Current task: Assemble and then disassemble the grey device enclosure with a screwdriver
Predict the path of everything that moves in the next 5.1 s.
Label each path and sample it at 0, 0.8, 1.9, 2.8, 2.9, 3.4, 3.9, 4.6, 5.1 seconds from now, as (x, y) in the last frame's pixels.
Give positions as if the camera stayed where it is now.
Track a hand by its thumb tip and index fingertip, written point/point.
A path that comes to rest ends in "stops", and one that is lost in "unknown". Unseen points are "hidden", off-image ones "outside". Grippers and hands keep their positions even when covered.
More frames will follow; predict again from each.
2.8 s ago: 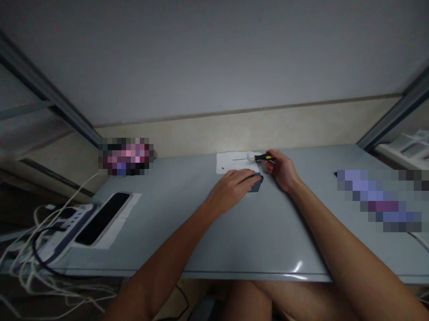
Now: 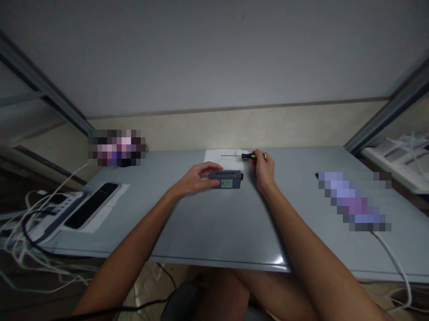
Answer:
left hand: (220, 182)/(221, 171) (225, 174)/(220, 175) (220, 175)/(222, 178) (212, 164)/(219, 170) (213, 164)/(219, 170) (219, 168)/(220, 171) (214, 168)/(216, 171) stops

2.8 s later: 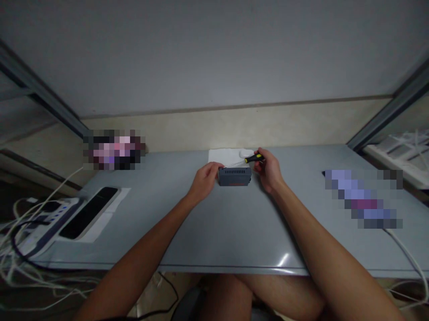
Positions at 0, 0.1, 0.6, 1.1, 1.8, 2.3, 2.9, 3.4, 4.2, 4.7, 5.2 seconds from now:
black and yellow screwdriver: (247, 160) (246, 161) (247, 160) (248, 159) (246, 161) (245, 161) (237, 163) (236, 161) (258, 153) (260, 157) (260, 158)
left hand: (218, 165)/(224, 170) (219, 165)/(224, 170) (225, 169)/(226, 172) (220, 169)/(222, 172) (220, 169)/(221, 169) (220, 167)/(222, 169) (204, 166)/(209, 164) (207, 169)/(213, 165) (231, 178)/(239, 173) (225, 176)/(232, 172) (231, 175)/(234, 170)
right hand: (257, 148)/(257, 154) (256, 148)/(256, 155) (257, 149)/(257, 154) (260, 149)/(258, 154) (256, 149)/(257, 155) (254, 149)/(255, 156) (243, 153)/(243, 157) (242, 154)/(242, 156) (273, 143)/(270, 150) (274, 147)/(272, 150) (273, 147)/(272, 151)

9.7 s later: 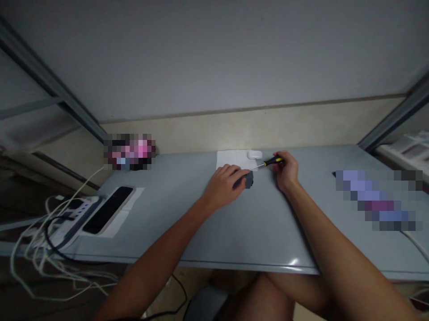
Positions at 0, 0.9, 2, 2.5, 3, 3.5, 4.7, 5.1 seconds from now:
black and yellow screwdriver: (266, 163) (268, 159) (261, 179) (262, 177) (262, 176) (263, 178) (257, 166) (259, 164)
left hand: (244, 179)/(250, 174) (229, 169)/(229, 172) (227, 170)/(229, 175) (227, 170)/(229, 174) (226, 170)/(229, 174) (227, 170)/(230, 174) (234, 175)/(237, 177) (234, 177)/(233, 180)
right hand: (277, 153)/(277, 156) (281, 151)/(279, 154) (262, 165)/(265, 175) (264, 162)/(266, 171) (266, 161)/(267, 169) (265, 162)/(268, 172) (271, 152)/(267, 157) (275, 151)/(270, 156)

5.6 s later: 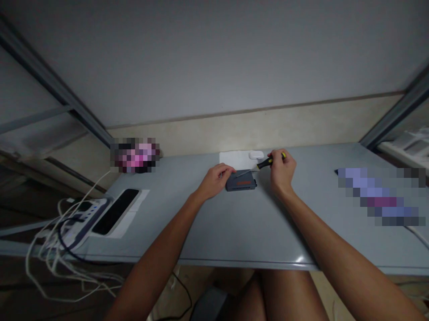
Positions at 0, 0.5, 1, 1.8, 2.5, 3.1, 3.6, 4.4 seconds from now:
left hand: (231, 169)/(236, 174) (236, 176)/(239, 173) (238, 176)/(238, 179) (223, 166)/(225, 168) (229, 161)/(230, 162) (231, 162)/(231, 163) (231, 162)/(230, 163) (221, 156)/(226, 160)

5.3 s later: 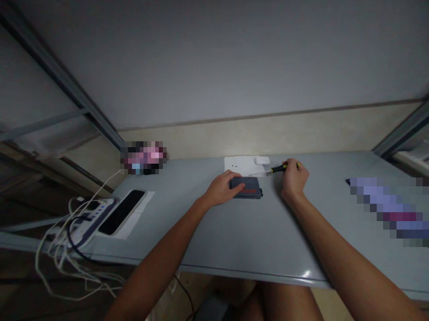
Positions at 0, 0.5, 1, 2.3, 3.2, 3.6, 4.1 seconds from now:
grey device enclosure: (245, 187) (245, 194) (241, 197) (231, 199) stops
black and yellow screwdriver: (274, 169) (275, 170) (274, 170) (264, 175) (263, 175) (266, 173) (266, 173)
right hand: (289, 161)/(283, 164) (289, 160)/(284, 164) (287, 161)/(282, 164) (271, 162)/(268, 167) (272, 161)/(270, 167) (275, 160)/(273, 165) (277, 160)/(275, 164)

